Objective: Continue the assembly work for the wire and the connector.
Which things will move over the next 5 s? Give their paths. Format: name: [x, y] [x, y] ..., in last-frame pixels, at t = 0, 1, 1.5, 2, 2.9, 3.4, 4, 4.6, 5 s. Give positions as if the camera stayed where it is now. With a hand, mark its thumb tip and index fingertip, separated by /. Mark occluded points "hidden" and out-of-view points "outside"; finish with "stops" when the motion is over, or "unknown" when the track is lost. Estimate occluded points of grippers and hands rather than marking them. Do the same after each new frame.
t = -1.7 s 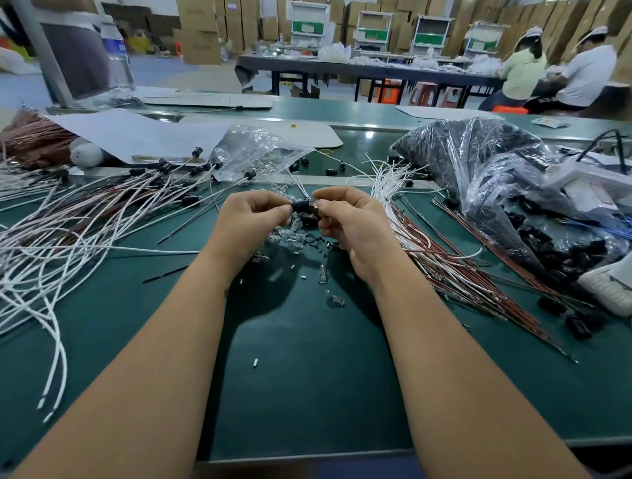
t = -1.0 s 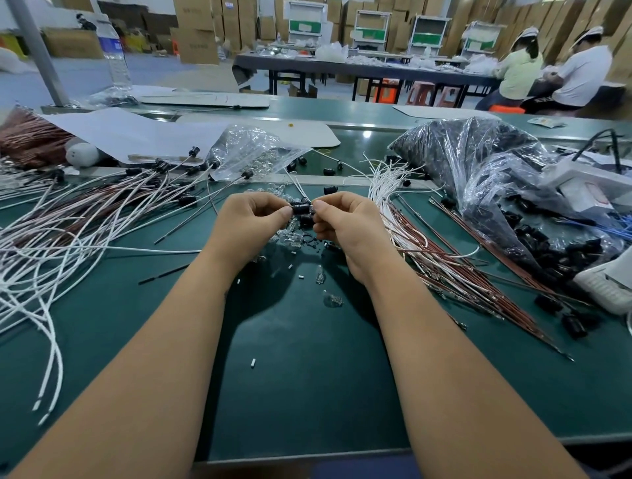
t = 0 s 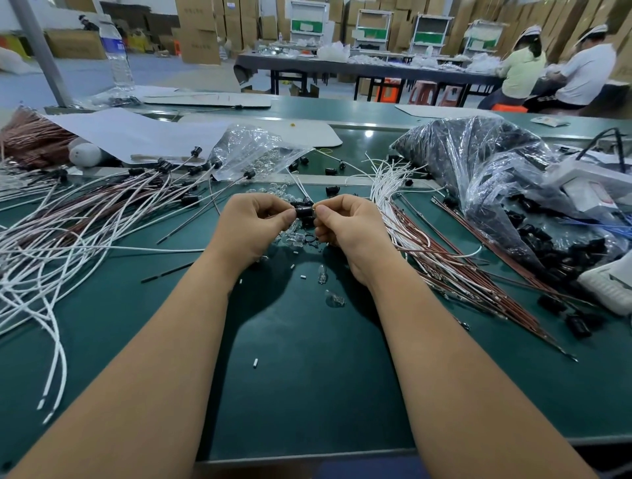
black connector with attached wires: [304, 211] [305, 213] [305, 212] [287, 199] [261, 187] [274, 196] [299, 207] [301, 208] [305, 211]
left hand: [296, 214]/[298, 215] [298, 216]/[297, 222] [298, 213]/[298, 218] [277, 199]/[278, 199] [251, 193]/[261, 188] [259, 206]/[274, 202] [289, 210]/[293, 213] [288, 209]/[293, 214] [294, 213]/[296, 216]
right hand: [317, 209]/[314, 211] [318, 207]/[317, 211] [316, 209]/[313, 213] [308, 197]/[305, 194] [250, 269]/[251, 256] [318, 198]/[307, 207] [320, 196]/[313, 202] [317, 202]/[316, 207] [316, 203]/[317, 211]

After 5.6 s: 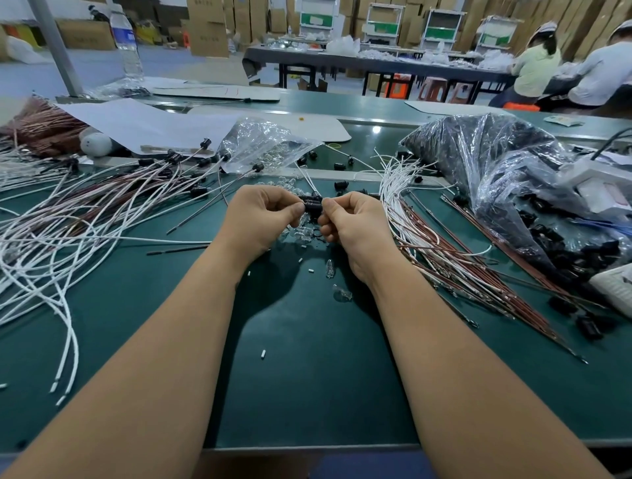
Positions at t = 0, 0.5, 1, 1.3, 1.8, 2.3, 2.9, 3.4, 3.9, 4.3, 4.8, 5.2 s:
black connector with attached wires: [313, 206] [310, 204] [313, 199] [317, 200] [339, 182] hidden hidden hidden hidden hidden hidden hidden
white wire: hidden hidden hidden hidden hidden hidden hidden hidden [346, 191] [315, 189] [489, 314] [495, 317]
left hand: [303, 207]/[305, 210] [303, 203]/[306, 209] [310, 200]/[315, 208] [310, 200]/[315, 206] [269, 202]/[284, 205] [216, 197]/[221, 156] [294, 210]/[304, 199] [296, 209]/[308, 194] [277, 194]/[289, 146] [257, 186]/[276, 178] [313, 199]/[306, 176] [303, 190]/[301, 188]
right hand: [323, 200]/[325, 208] [320, 198]/[323, 208] [317, 194]/[329, 196] [320, 196]/[330, 201] [349, 181]/[350, 179] [384, 196]/[369, 188] [356, 221]/[358, 204] [362, 216]/[357, 199] [345, 193]/[337, 193] [365, 173]/[356, 187] [335, 196]/[327, 199] [362, 181]/[353, 184]

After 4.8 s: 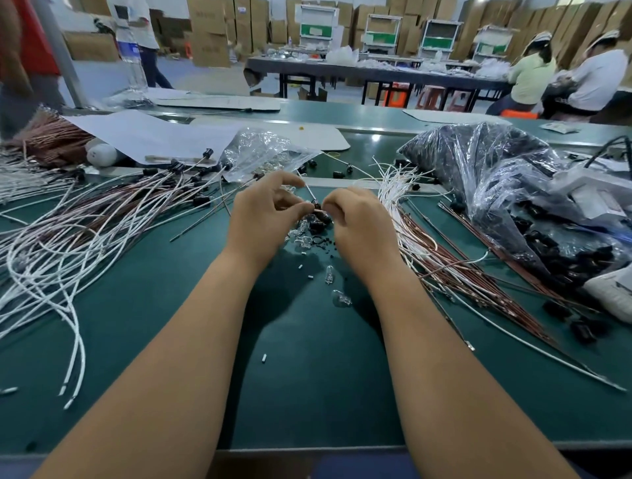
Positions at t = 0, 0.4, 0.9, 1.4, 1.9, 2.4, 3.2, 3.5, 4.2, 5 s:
black cylindrical connector: hidden hidden [320, 229] [281, 188] [298, 192] [300, 193] [313, 206] [223, 192] [267, 199] [317, 206]
white wire: [484, 318] [490, 321] [489, 318] [487, 318] [485, 315] [485, 316] [481, 313] [296, 187] [286, 197] [171, 254]
left hand: [312, 207]/[305, 185] [302, 198]/[300, 197] [322, 232]/[331, 220] [280, 193]/[278, 179] [295, 198]/[296, 182] [297, 202]/[295, 191] [306, 208]/[310, 204] [238, 182]/[245, 187] [248, 202]/[264, 191] [304, 207]/[308, 205]
right hand: [333, 204]/[326, 207] [360, 189]/[351, 193] [335, 196]/[330, 199] [331, 197]/[322, 193] [326, 199]/[317, 196] [323, 199]/[319, 201] [319, 210]/[312, 202] [367, 204]/[360, 195] [356, 207]/[348, 197] [322, 210]/[316, 204]

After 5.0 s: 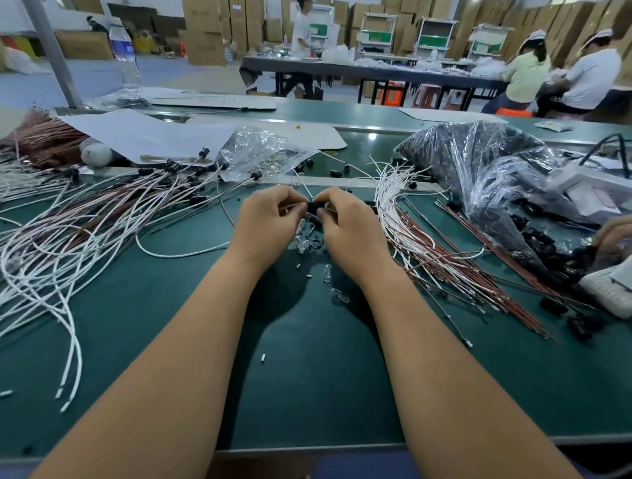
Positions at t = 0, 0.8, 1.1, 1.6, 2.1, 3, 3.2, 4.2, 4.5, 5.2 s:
black cylindrical connector: [315, 206] [301, 201] [305, 199] [302, 198] [311, 201] [313, 199] [319, 197] [317, 201] [319, 202] [322, 212]
white wire: [168, 256] [160, 259] [160, 259] [159, 265] stops
left hand: [302, 207]/[307, 205] [290, 200]/[295, 203] [292, 199]/[297, 200] [288, 197]/[291, 199] [297, 201]/[301, 199] [300, 201]/[308, 201] [308, 198]/[310, 199] [310, 204]/[319, 198] [312, 201]/[314, 199] [316, 208]/[317, 212]
right hand: [320, 210]/[314, 204] [335, 192]/[330, 193] [337, 188]/[333, 192] [325, 197]/[322, 195] [330, 196]/[327, 200] [332, 192]/[328, 197] [331, 193]/[327, 196] [321, 198]/[318, 200] [345, 188]/[339, 199] [418, 235]/[414, 235]

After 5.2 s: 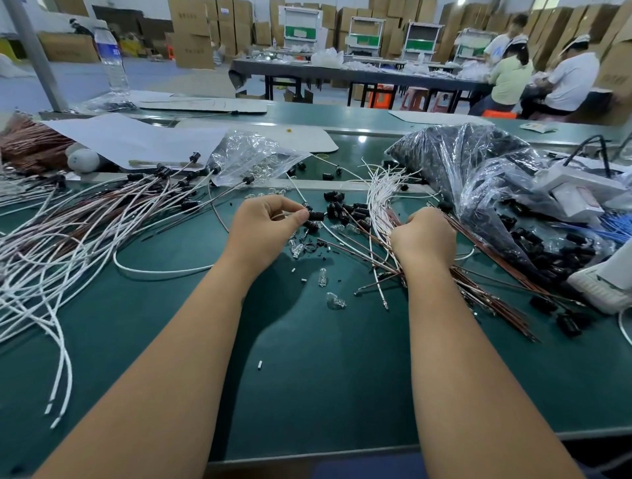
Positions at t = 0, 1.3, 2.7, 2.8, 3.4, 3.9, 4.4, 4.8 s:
black cylindrical connector: [316, 215] [292, 170] [296, 190] [293, 190] [286, 175] [300, 189] [303, 202] [308, 204]
brown wire: hidden hidden hidden hidden [395, 174] [361, 183] [391, 179] [369, 182]
left hand: [309, 211]/[311, 216] [280, 175]/[280, 180] [286, 189]/[287, 197] [284, 189]/[284, 196] [275, 180]/[277, 181] [290, 191]/[291, 196] [292, 201]/[297, 205] [296, 202]/[299, 208]
right hand: [411, 237]/[407, 236] [333, 175]/[322, 164] [417, 230]/[411, 222] [421, 218]/[415, 209] [374, 184]/[376, 176] [303, 202]/[302, 204] [353, 185]/[346, 185] [326, 194]/[323, 196]

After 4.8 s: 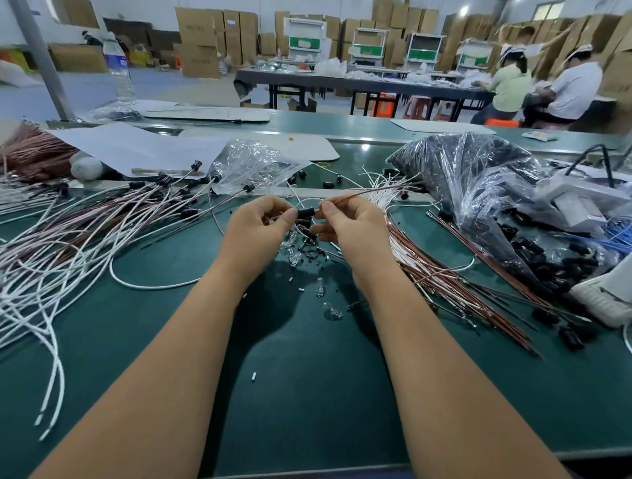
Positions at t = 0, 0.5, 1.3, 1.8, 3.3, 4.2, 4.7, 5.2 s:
black cylindrical connector: [306, 213] [308, 209] [302, 216] [301, 220] [306, 216] [305, 205] [276, 197] [289, 208]
brown wire: [367, 192] [382, 198] [354, 203] [338, 204] [195, 267] [187, 270] [167, 280] [169, 281]
left hand: [295, 211]/[297, 217] [295, 208]/[296, 213] [295, 218]/[293, 219] [282, 222]/[289, 204] [296, 223]/[301, 222] [297, 216]/[297, 220] [271, 207]/[275, 213] [280, 214]/[287, 222]
right hand: [325, 203]/[321, 205] [323, 202]/[316, 203] [313, 208]/[309, 212] [316, 205]/[317, 208] [325, 214]/[321, 211] [309, 214]/[306, 209] [282, 249]/[295, 247] [317, 214]/[317, 213]

